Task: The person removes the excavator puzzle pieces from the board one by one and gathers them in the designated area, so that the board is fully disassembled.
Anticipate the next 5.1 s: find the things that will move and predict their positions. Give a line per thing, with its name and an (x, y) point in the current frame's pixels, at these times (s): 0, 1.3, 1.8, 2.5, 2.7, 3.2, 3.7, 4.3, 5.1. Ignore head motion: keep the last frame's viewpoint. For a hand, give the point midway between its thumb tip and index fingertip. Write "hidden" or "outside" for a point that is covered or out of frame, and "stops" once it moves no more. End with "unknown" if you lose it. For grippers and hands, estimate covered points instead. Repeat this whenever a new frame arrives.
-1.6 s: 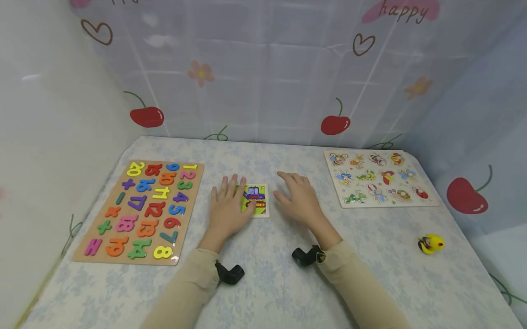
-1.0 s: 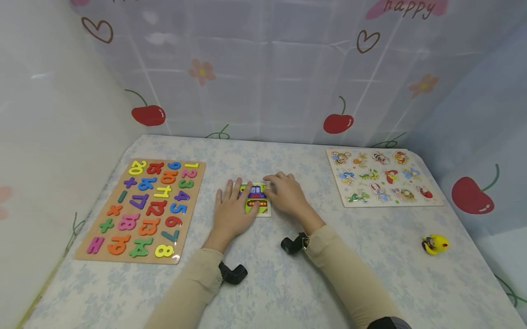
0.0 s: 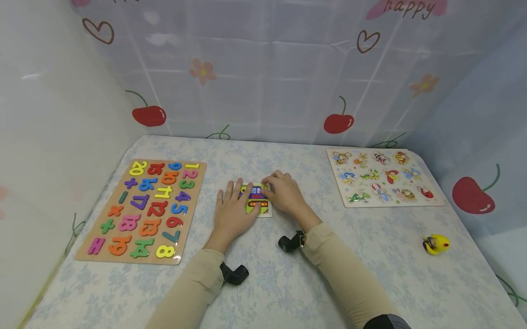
green and purple cab-corner puzzle piece: (263, 188) (264, 188) (275, 184) (317, 183) stops
right hand: (263, 187) (264, 188) (277, 182) (319, 182) (320, 182) (319, 182) (297, 181) (272, 185) (259, 187)

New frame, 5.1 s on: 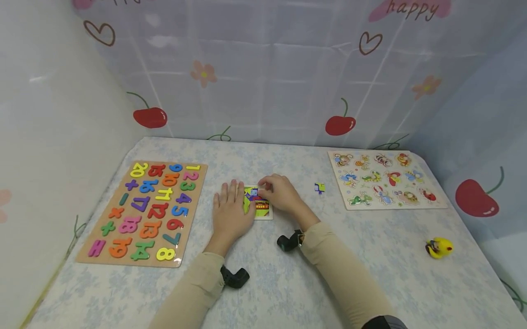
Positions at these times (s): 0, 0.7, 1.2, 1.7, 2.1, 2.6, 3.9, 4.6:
blue cab-window puzzle piece: (254, 192) (254, 193) (253, 192) (255, 188) (276, 184) (301, 184) hidden (306, 186)
right hand: (260, 189) (258, 191) (258, 190) (258, 187) (279, 183) (305, 183) (298, 178) (265, 184)

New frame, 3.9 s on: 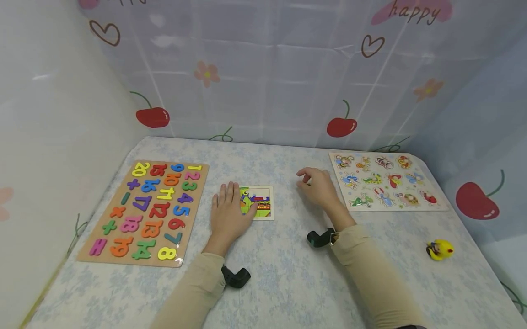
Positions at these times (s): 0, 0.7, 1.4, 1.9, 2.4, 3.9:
green excavator-arm puzzle piece: (244, 192) (244, 192) (244, 192) (242, 192) (243, 192) (291, 183)
right hand: (299, 179) (267, 185) (249, 189) (248, 191) (247, 191) (294, 181)

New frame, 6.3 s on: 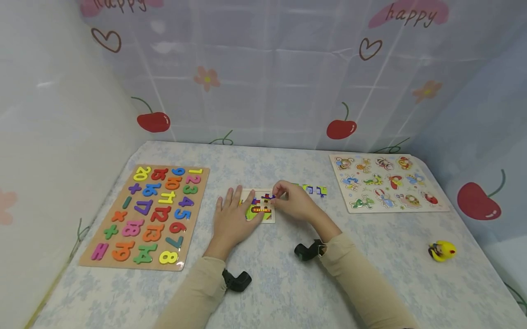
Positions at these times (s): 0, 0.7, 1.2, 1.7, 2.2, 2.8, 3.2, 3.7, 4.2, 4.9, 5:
purple and red excavator-rear puzzle piece: (267, 199) (318, 206) stops
purple excavator-body puzzle piece: (256, 204) (256, 204) (256, 204) (256, 204) (256, 204) (256, 204) (255, 203) (256, 202) (268, 197) (304, 204) (305, 205)
right hand: (275, 199) (324, 204) (326, 204) (322, 201) (293, 198) (259, 198) (256, 201) (256, 201) (269, 193) (306, 199) (306, 200)

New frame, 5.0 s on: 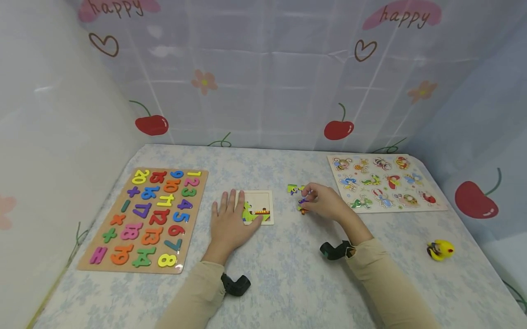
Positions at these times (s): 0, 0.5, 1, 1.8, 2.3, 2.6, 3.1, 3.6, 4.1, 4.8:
right hand: (305, 201) (306, 203) (296, 198) (255, 198) (242, 201) stops

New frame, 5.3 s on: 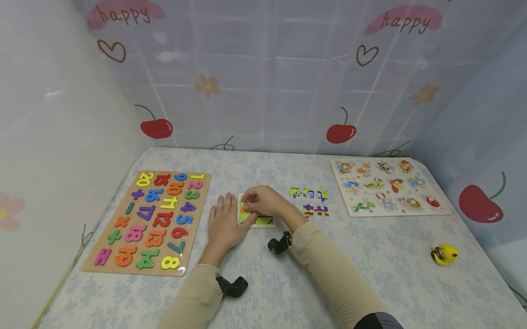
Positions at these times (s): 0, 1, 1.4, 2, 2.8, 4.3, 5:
green and orange excavator-bucket puzzle piece: (245, 208) (245, 209) (246, 209) (246, 209) (246, 208) (245, 207) (272, 196)
right hand: (244, 207) (245, 207) (246, 206) (246, 207) (246, 206) (247, 203) (273, 194)

